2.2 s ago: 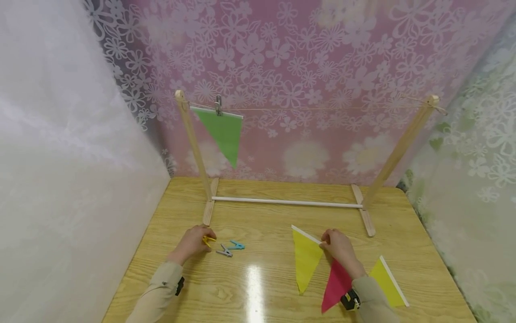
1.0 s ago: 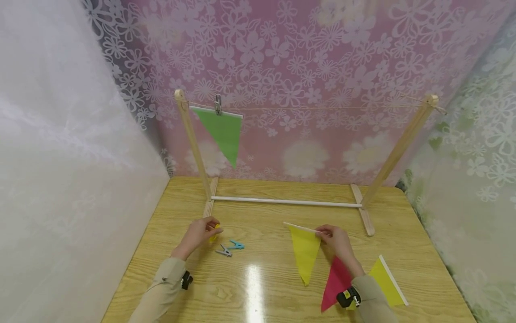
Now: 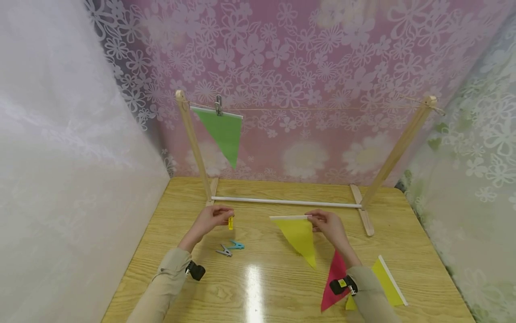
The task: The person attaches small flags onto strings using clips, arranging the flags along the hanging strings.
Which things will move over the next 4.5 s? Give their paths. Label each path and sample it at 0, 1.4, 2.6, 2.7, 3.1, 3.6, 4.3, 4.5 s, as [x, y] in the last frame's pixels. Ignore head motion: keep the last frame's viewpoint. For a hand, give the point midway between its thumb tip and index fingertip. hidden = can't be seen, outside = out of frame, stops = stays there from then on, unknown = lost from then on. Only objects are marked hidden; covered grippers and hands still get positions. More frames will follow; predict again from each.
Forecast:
yellow triangular flag: [299, 235] [287, 191] [280, 153] [279, 151] [277, 143] stops
yellow clothespin: [231, 222] [243, 183] [253, 125] [253, 120] [256, 104] [267, 89] [275, 99] [275, 102]
left hand: [239, 211] [250, 172] [260, 115] [260, 110] [263, 92] [274, 78] [283, 88] [283, 91]
right hand: [312, 214] [307, 174] [300, 132] [300, 130] [298, 122] stops

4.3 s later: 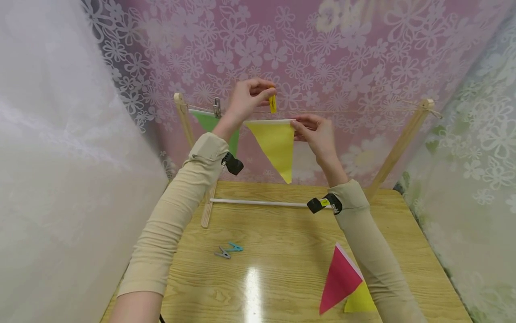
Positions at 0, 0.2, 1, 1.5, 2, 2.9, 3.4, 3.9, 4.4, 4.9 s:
yellow clothespin: [273, 101] [273, 104] [274, 112] stops
left hand: [281, 90] [282, 93] [283, 101] [284, 102] [285, 104] [286, 106] [276, 100] [253, 131] [243, 174] [237, 209]
right hand: [296, 121] [297, 121] [298, 121] [298, 122] [297, 124] [303, 128] [310, 137] [316, 160] [323, 187] [339, 216]

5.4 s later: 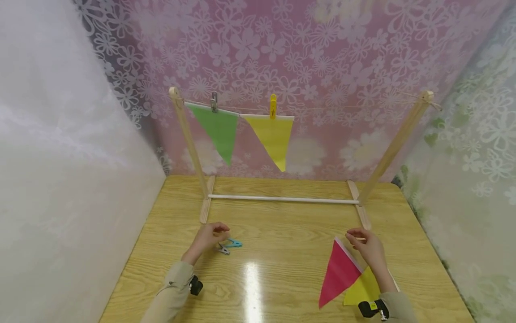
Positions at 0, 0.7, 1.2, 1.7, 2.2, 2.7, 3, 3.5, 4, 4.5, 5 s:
red triangular flag: [339, 272] [336, 271] [326, 262] [326, 262] [324, 259] [325, 251] [325, 246] [327, 232] [327, 215] [331, 196] [331, 175]
blue clothespin: [235, 243] [235, 243] [237, 239] [237, 237] [235, 229] [237, 230] [243, 225] [253, 211] [268, 198] [279, 177] [294, 151]
left hand: [235, 232] [236, 241] [237, 238] [237, 237] [239, 227] [244, 220] [250, 215] [259, 201] [273, 186] [286, 166] [303, 140]
right hand: [351, 233] [351, 254] [342, 246] [351, 257] [347, 250] [344, 235] [345, 228] [345, 216] [345, 197] [348, 177] [349, 155]

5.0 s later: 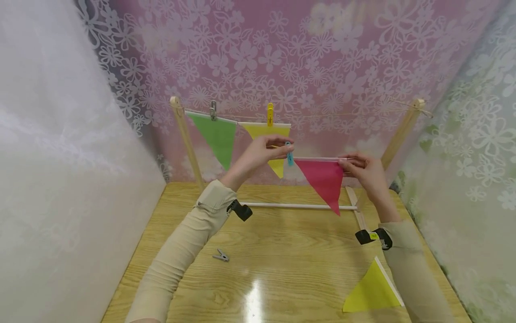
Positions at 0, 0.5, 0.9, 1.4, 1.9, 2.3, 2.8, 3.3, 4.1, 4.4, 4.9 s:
red triangular flag: [325, 179] [328, 161] [328, 152] [330, 151] [323, 150] [325, 150] [327, 149] [328, 148] [326, 147] stops
blue clothespin: [289, 156] [301, 127] [308, 106] [316, 99] [321, 105] [324, 112] stops
left hand: [299, 146] [311, 116] [316, 94] [324, 87] [333, 92] [335, 101] [336, 108] [337, 108] [337, 110] [337, 107] [330, 97]
right hand: [344, 160] [348, 138] [350, 130] [352, 127] [346, 127] [348, 126] [349, 127] [350, 126] [351, 127] [356, 126] [358, 135]

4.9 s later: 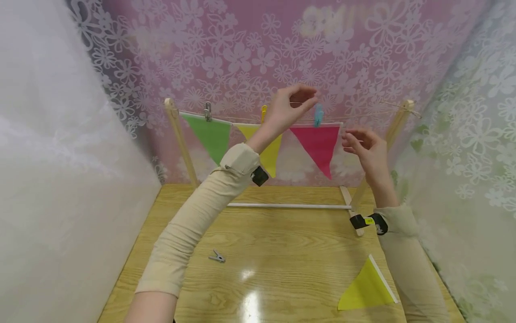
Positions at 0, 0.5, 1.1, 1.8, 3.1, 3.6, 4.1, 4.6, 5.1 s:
yellow triangular flag: [368, 288] [368, 288] [368, 288] [368, 288] [365, 281] [360, 277] [354, 260] [351, 252] [345, 243]
gray clothespin: [218, 257] [218, 257] [218, 257] [218, 257] [223, 249] [224, 242] [226, 239] [227, 230] [234, 219]
left hand: [322, 98] [290, 137] [242, 197] [224, 245] [226, 249] [227, 244] [230, 237] [231, 227] [236, 213]
right hand: [350, 135] [348, 157] [347, 197] [363, 233] [390, 273] [382, 273] [376, 257] [373, 248] [369, 238]

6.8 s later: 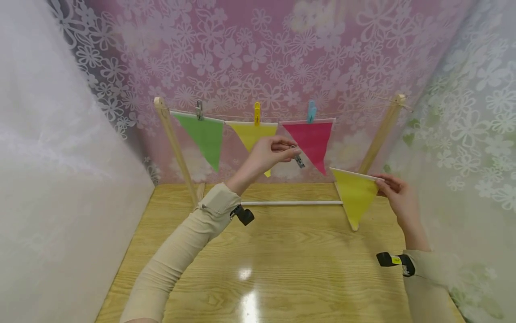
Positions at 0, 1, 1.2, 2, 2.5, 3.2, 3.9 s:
yellow triangular flag: [355, 193] [360, 163] [363, 157] [367, 144] stops
gray clothespin: [298, 160] [337, 125] [343, 113] [358, 95] [360, 100] [365, 110] [364, 112]
left hand: [303, 149] [345, 113] [352, 104] [368, 83] [370, 91] [376, 101] [377, 101]
right hand: [378, 178] [382, 142] [383, 134] [390, 119] stops

